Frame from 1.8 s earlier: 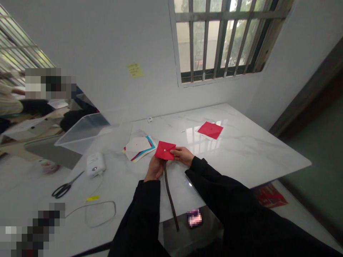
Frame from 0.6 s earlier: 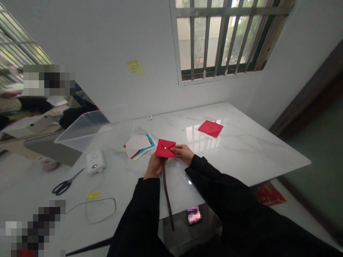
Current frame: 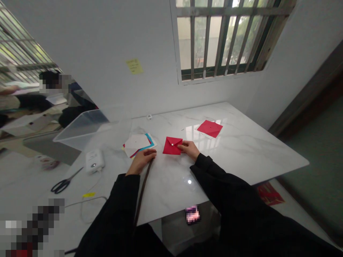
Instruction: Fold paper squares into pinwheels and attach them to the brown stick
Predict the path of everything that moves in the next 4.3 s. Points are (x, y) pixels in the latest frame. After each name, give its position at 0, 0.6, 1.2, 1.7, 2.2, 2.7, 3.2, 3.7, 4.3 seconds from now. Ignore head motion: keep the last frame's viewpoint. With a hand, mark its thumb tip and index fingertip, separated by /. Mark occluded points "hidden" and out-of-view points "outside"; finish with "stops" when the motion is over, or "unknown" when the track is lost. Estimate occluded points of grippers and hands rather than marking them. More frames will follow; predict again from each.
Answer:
brown stick: (143, 190) (141, 184) (140, 179) stops
left hand: (158, 155)/(157, 152) (163, 153)/(159, 145) (172, 146)/(173, 146) (174, 149)/(173, 147) stops

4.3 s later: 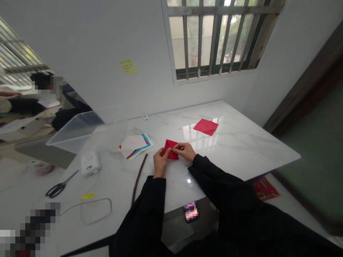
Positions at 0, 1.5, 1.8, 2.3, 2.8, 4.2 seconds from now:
left hand: (171, 148)/(170, 148) (172, 149)/(171, 149) (171, 148)/(171, 149) (170, 148)/(170, 148) (163, 147)/(163, 147) (164, 147)/(165, 148)
right hand: (173, 150)/(173, 150) (172, 150)/(173, 151) (173, 150)/(174, 152) (173, 150)/(174, 151) (187, 151)/(186, 152) (185, 147)/(181, 148)

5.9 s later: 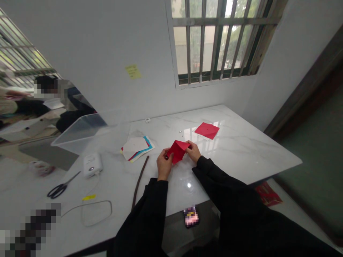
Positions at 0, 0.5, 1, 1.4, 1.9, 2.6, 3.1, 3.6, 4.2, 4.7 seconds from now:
red paper square: (177, 151) (179, 151) (178, 150) (174, 149) (175, 148) (175, 148) (177, 145) (176, 147) (113, 130) (129, 148)
left hand: (174, 153)/(172, 149) (175, 153)/(173, 148) (171, 151)/(171, 149) (163, 150)/(167, 154) (164, 149)/(166, 150) (161, 149)/(164, 152) (169, 151)/(167, 149) (167, 151)/(168, 147) (121, 137)/(110, 124) (146, 148)/(141, 145)
right hand: (183, 148)/(184, 147) (185, 143)/(185, 146) (185, 145)/(186, 142) (186, 147)/(187, 142) (186, 146)/(183, 142) (185, 143)/(185, 140) (188, 141)/(189, 139) (186, 143)/(187, 138) (183, 146)/(183, 141) (183, 147)/(182, 143)

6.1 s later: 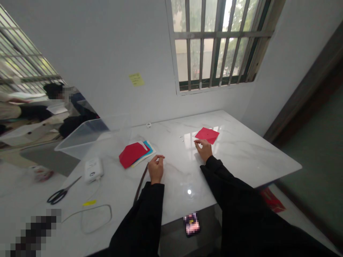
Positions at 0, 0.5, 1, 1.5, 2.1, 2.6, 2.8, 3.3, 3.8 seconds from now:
red paper square: (207, 135) (207, 135) (208, 135) (209, 136) (206, 136) (178, 148) (177, 155) (177, 156) (175, 159)
left hand: (162, 159)/(165, 159) (160, 159)/(164, 158) (161, 159)/(164, 157) (160, 158)/(164, 157) (160, 158)/(163, 157) (154, 153)/(161, 150) (160, 153)/(167, 149) (166, 156)/(167, 149) (172, 158)/(170, 153)
right hand: (196, 144)/(194, 143) (208, 141)/(208, 137) (208, 141)/(209, 137) (209, 140)/(209, 138) (210, 136)/(209, 137) (186, 144)/(187, 144) (185, 150)/(185, 150) (183, 151)/(185, 155) (180, 156)/(182, 159)

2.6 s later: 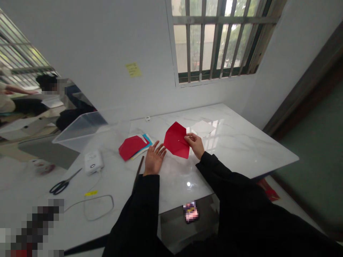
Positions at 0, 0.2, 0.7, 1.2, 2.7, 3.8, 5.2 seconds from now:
red paper square: (177, 140) (176, 147) (176, 148) (174, 151) (176, 150) (176, 151) (176, 155)
left hand: (153, 145)/(160, 142) (159, 145)/(166, 142) (165, 149)/(166, 142) (171, 151)/(169, 146) (173, 151)/(173, 149) (174, 153)/(175, 149) (178, 155)/(177, 155)
right hand: (185, 137)/(186, 136) (184, 143)/(185, 143) (182, 143)/(184, 147) (179, 148)/(182, 152) (180, 147)/(184, 151) (179, 148)/(184, 151) (181, 146)/(183, 151)

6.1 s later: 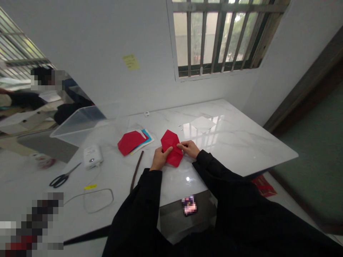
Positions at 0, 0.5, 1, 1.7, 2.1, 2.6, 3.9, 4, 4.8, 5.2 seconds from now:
red paper square: (172, 148) (169, 146) (167, 146) (174, 152) (173, 149) (173, 148) (180, 141) (180, 140) (179, 140) (178, 142)
left hand: (173, 148)/(172, 147) (169, 145)/(169, 145) (168, 145)/(169, 145) (176, 151)/(176, 150) (174, 148)/(173, 148) (173, 148)/(174, 147) (177, 152)/(175, 142) (177, 152)/(177, 148) (175, 149)/(172, 148) (175, 149)/(167, 136)
right hand: (178, 145)/(182, 152) (176, 148)/(182, 153) (176, 147)/(181, 153) (180, 143)/(182, 150) (176, 149)/(177, 152) (176, 149)/(177, 150) (182, 139)/(181, 140) (181, 140)/(181, 141) (178, 144)/(179, 145) (177, 146)/(178, 146)

